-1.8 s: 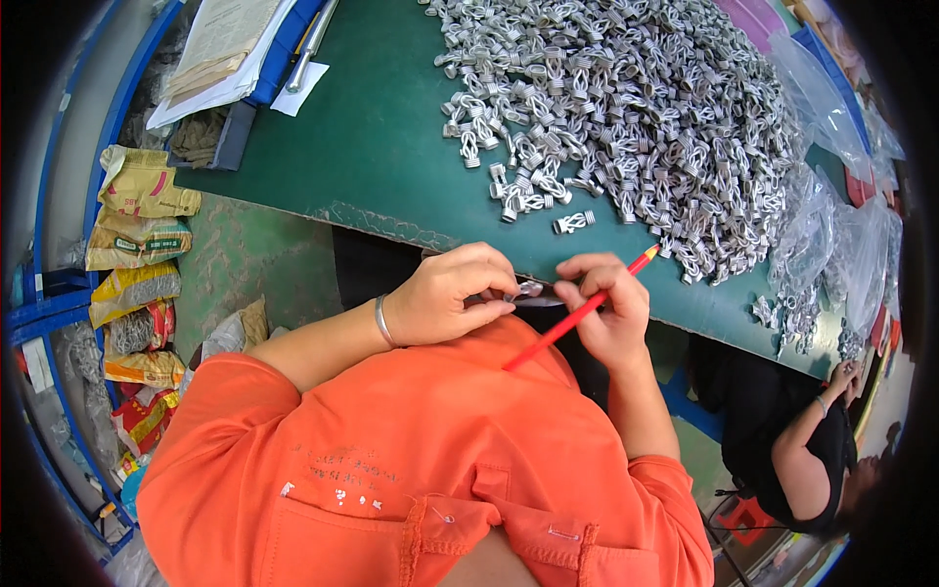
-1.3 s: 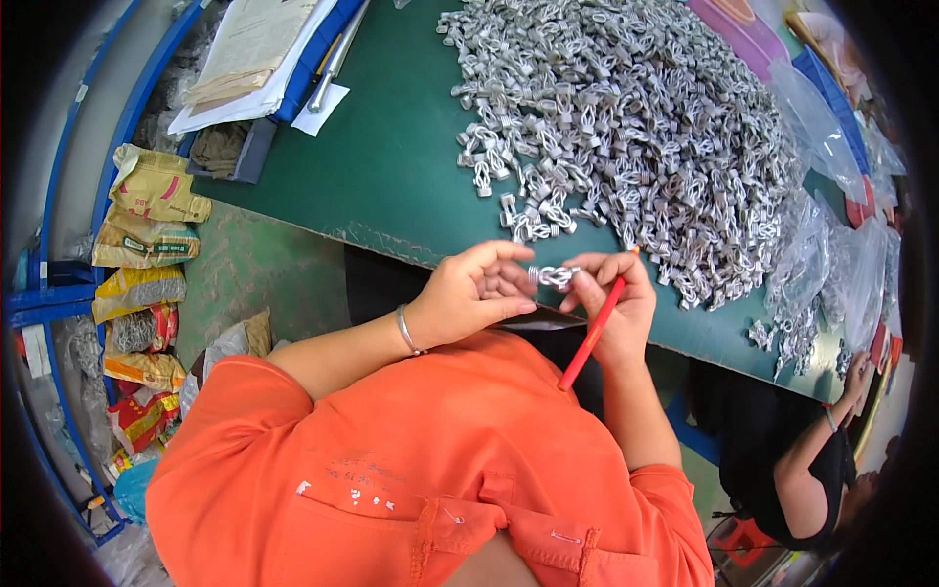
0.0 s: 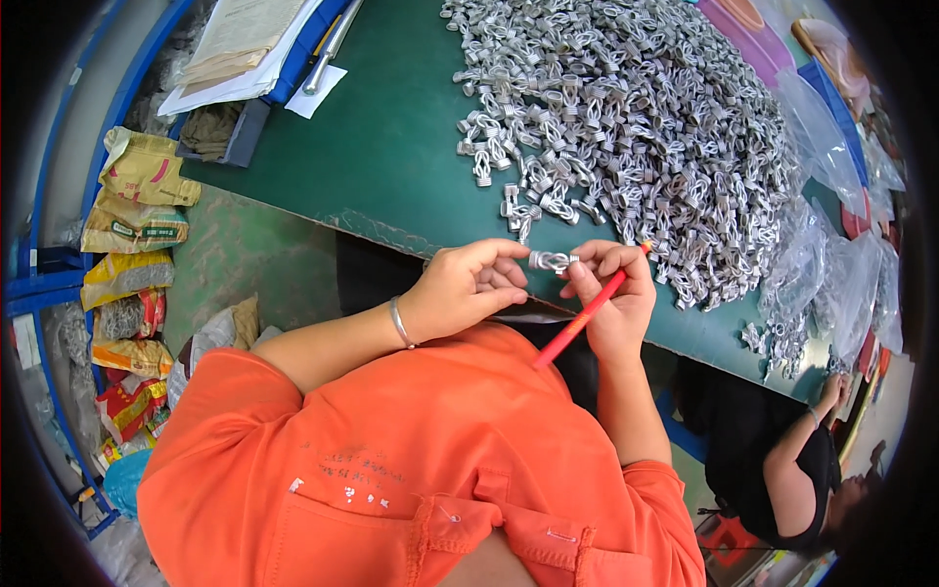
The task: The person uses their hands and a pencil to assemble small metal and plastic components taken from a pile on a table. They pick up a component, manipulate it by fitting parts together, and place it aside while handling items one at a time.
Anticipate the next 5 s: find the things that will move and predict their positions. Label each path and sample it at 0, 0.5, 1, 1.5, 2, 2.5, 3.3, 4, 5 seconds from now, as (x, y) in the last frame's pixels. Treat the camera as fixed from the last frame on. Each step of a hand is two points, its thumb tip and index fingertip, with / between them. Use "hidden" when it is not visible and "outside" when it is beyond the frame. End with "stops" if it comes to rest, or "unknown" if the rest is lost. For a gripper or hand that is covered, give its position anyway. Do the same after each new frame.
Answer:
red pencil: (591, 308) (579, 320) (561, 275) (571, 304) (578, 317) (572, 316) (573, 301) (579, 254) (587, 326)
knotted silver metal link: (552, 261) (545, 280) hidden hidden hidden hidden hidden hidden hidden
knotted silver metal link: hidden hidden hidden (539, 269) (538, 280) (506, 298) hidden hidden hidden
knotted silver metal link: (525, 222) (525, 222) (525, 222) (525, 222) (525, 222) (525, 222) (547, 269) hidden hidden
left hand: (516, 291)/(524, 257) (522, 294)/(531, 269) (491, 312)/(503, 298) (519, 283)/(526, 268) (515, 289)/(520, 268) (502, 244)/(506, 220) (522, 264)/(528, 258) (498, 292)/(504, 289) (506, 299)/(516, 276)
right hand: (575, 265)/(601, 267) (558, 294)/(592, 293) (553, 242)/(565, 251) (545, 277)/(572, 287) (558, 291)/(587, 289) (553, 294)/(578, 297) (555, 278)/(590, 276) (573, 229)/(591, 230) (567, 288)/(596, 289)

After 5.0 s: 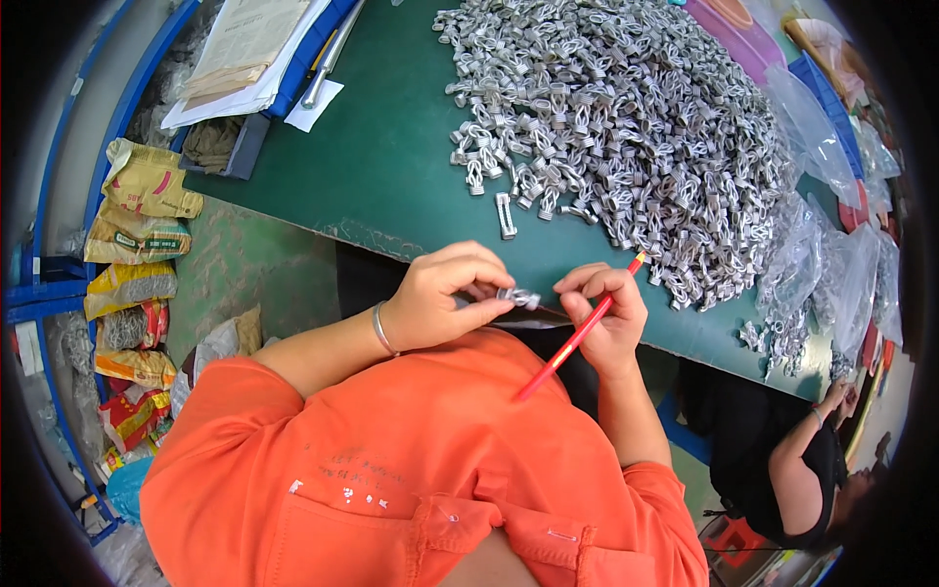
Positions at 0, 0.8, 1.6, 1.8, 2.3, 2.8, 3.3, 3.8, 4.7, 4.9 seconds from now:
red pencil: (581, 329) (563, 308) (569, 315) (569, 319) (565, 319) (575, 253) (580, 312) (582, 323) (561, 245) (566, 235)
knotted silver metal link: hidden (536, 274) (533, 279) (531, 286) (513, 307) hidden hidden hidden hidden hidden
knotted silver metal link: (549, 203) (549, 203) (549, 203) (549, 203) (549, 203) (560, 209) (544, 266) (538, 278) (504, 224) (526, 216)
left hand: (500, 303)/(509, 281) (521, 273)/(524, 265) (513, 288)/(518, 264) (508, 294)/(516, 269) (490, 316)/(493, 301) (481, 284)/(490, 273) (528, 278)/(536, 247) (523, 283)/(525, 261) (493, 236)/(499, 218) (516, 242)/(514, 210)
right hand: (561, 291)/(588, 292) (553, 270)/(573, 274) (549, 293)/(583, 290) (546, 299)/(581, 298) (539, 305)/(567, 298) (563, 226)/(584, 228) (562, 279)/(590, 279) (553, 295)/(601, 293) (544, 219)/(560, 211) (546, 211)/(565, 207)

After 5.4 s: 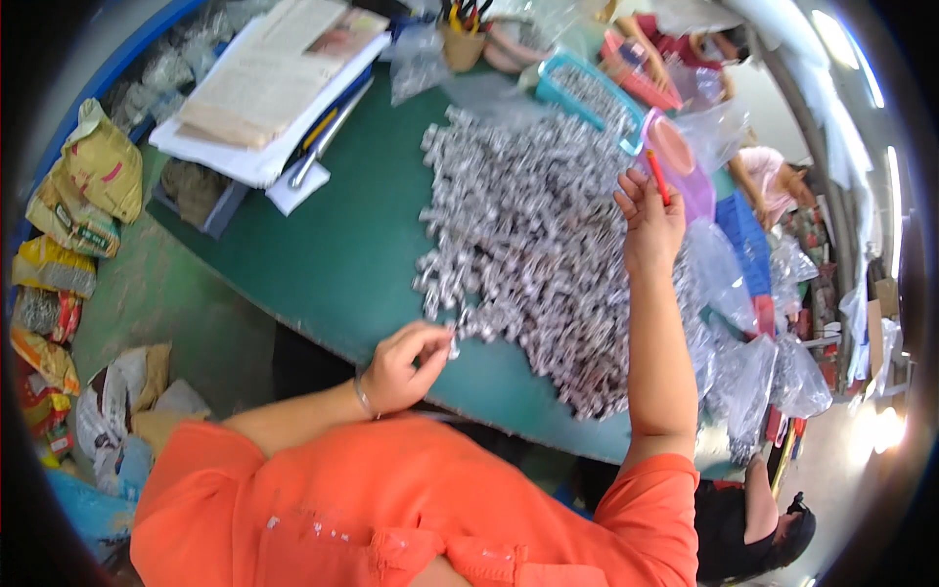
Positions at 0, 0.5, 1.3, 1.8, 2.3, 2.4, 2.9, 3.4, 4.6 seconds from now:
red pencil: (659, 178) (512, 357) (691, 180) (495, 384) (490, 394) (493, 401) (497, 422) (493, 419) (560, 393)
straight slotted metal link: hidden hidden hidden hidden (460, 363) (461, 371) (471, 387) (475, 390) hidden
left hand: (441, 350)/(448, 336) (456, 363)/(461, 354) (457, 360)/(461, 347) (451, 356)/(453, 347) (436, 357)/(436, 342) (441, 364)/(442, 346) (451, 398)/(458, 375) (455, 403)/(461, 384) (435, 363)/(444, 362)
right hand: (654, 176)/(653, 177) (501, 340)/(520, 341) (684, 167)/(686, 176) (480, 372)/(488, 362) (481, 363)/(491, 359) (481, 370)/(496, 366) (482, 398)/(505, 398) (480, 393)/(503, 396) (557, 360)/(574, 373)

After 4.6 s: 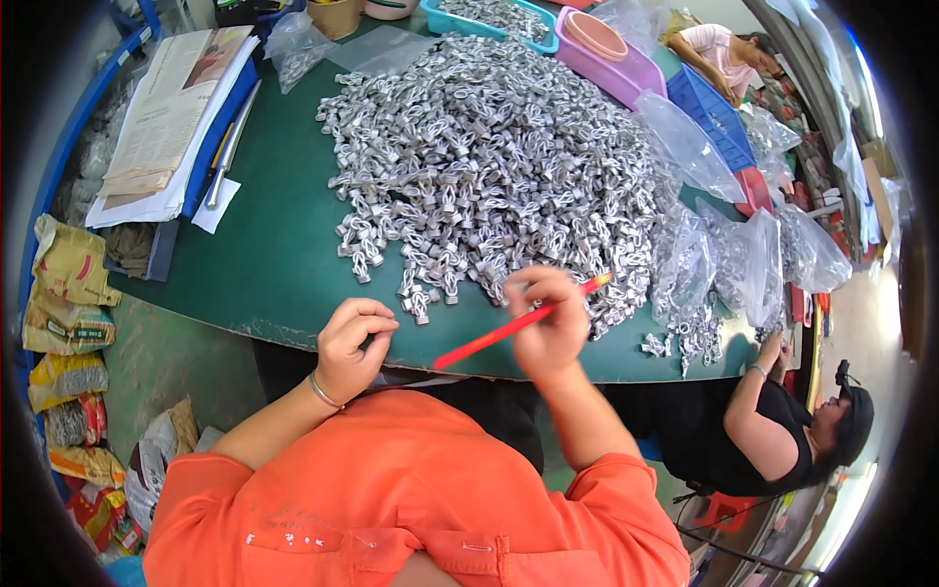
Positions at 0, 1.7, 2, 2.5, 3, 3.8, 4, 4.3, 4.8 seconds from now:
red pencil: (521, 323) (459, 349) (482, 375) (471, 374) (472, 373) (463, 385) (455, 328) (463, 344) (471, 379)
knotted silver metal link: hidden (431, 315) (430, 335) (436, 344) (436, 349) hidden hidden hidden hidden
knotted silver metal link: hidden hidden (424, 300) (424, 300) (424, 300) (424, 300) (424, 300) (424, 324) (429, 354)
left hand: (386, 327)/(391, 324) (408, 321)/(408, 300) (411, 341)/(415, 320) (416, 360)/(420, 336) (415, 366)/(416, 342) (404, 389)/(406, 384) (412, 323)/(411, 298) (415, 333)/(409, 310) (422, 363)/(417, 340)
right hand: (507, 287)/(528, 295) (440, 332)/(462, 318) (455, 338)/(469, 328) (452, 357)/(483, 344) (453, 359)/(485, 342) (442, 363)/(464, 364) (447, 308)/(461, 307) (445, 324)/(462, 329) (450, 350)/(470, 344)

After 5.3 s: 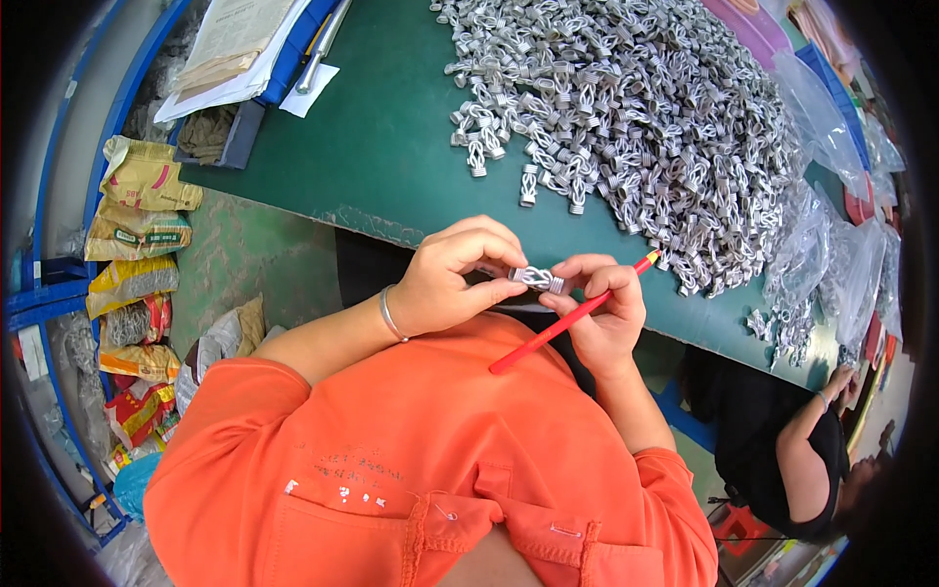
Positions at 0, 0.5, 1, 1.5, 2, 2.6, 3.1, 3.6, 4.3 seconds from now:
red pencil: (574, 314) (580, 243) (581, 304) (585, 315) (589, 261) (607, 307) (599, 310) (645, 116) (632, 217)
knotted silver metal link: (578, 197) (561, 228) (544, 259) (549, 266) (495, 297) hidden hidden hidden hidden
left hand: (516, 289)/(519, 263) (502, 294)/(507, 278) (523, 261)/(530, 244) (519, 280)/(529, 253) (485, 308)/(494, 291) (516, 260)/(524, 232) (520, 255)/(522, 258) (508, 233)/(503, 233) (509, 227)/(507, 222)
right hand: (545, 296)/(588, 292) (569, 221)/(595, 217) (553, 276)/(588, 281) (563, 281)/(606, 283) (585, 231)/(606, 239) (574, 250)/(597, 264) (572, 255)/(594, 263) (632, 98)/(652, 92) (606, 177)/(634, 177)

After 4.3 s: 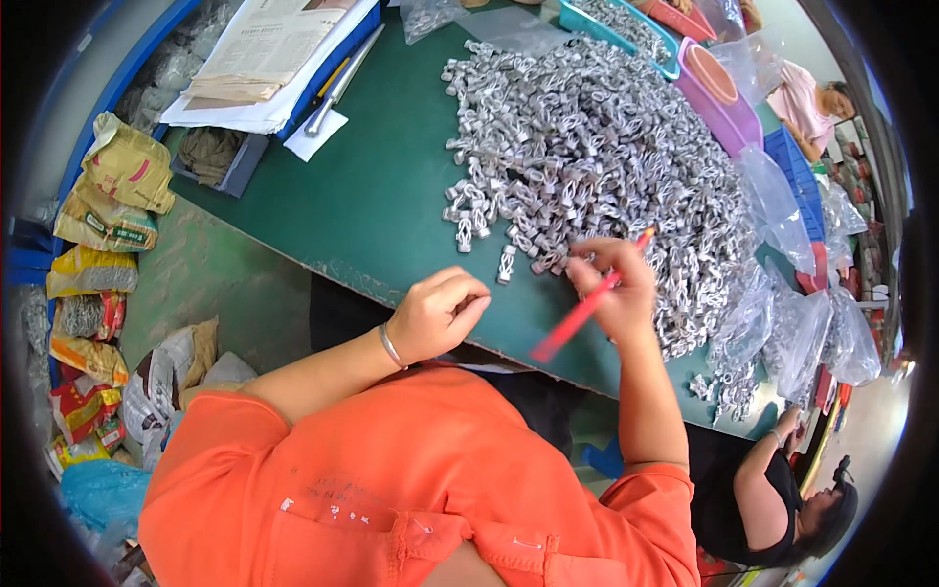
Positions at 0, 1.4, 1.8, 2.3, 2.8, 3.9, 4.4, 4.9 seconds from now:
red pencil: (593, 298) (541, 359) (534, 355) (532, 350) (530, 352) (534, 309) (555, 373) (549, 389)
knotted silver metal link: hidden (514, 322) (480, 205) (510, 154) outside hidden hidden hidden
knotted silver metal link: hidden hidden hidden hidden hidden (527, 268) (530, 330) (527, 338)
left hand: (484, 298)/(483, 294) (488, 329)/(499, 313) (461, 195)/(464, 187) (481, 137)/(484, 139) outside (481, 263)/(493, 232) (513, 338)/(528, 321) (503, 343)/(513, 325)
right hand: (575, 263)/(599, 264) (523, 338)/(552, 341) (525, 323)/(546, 334) (523, 318)/(544, 328) (523, 321)/(543, 333) (528, 286)/(548, 288) (544, 337)/(565, 336) (530, 356)/(577, 362)

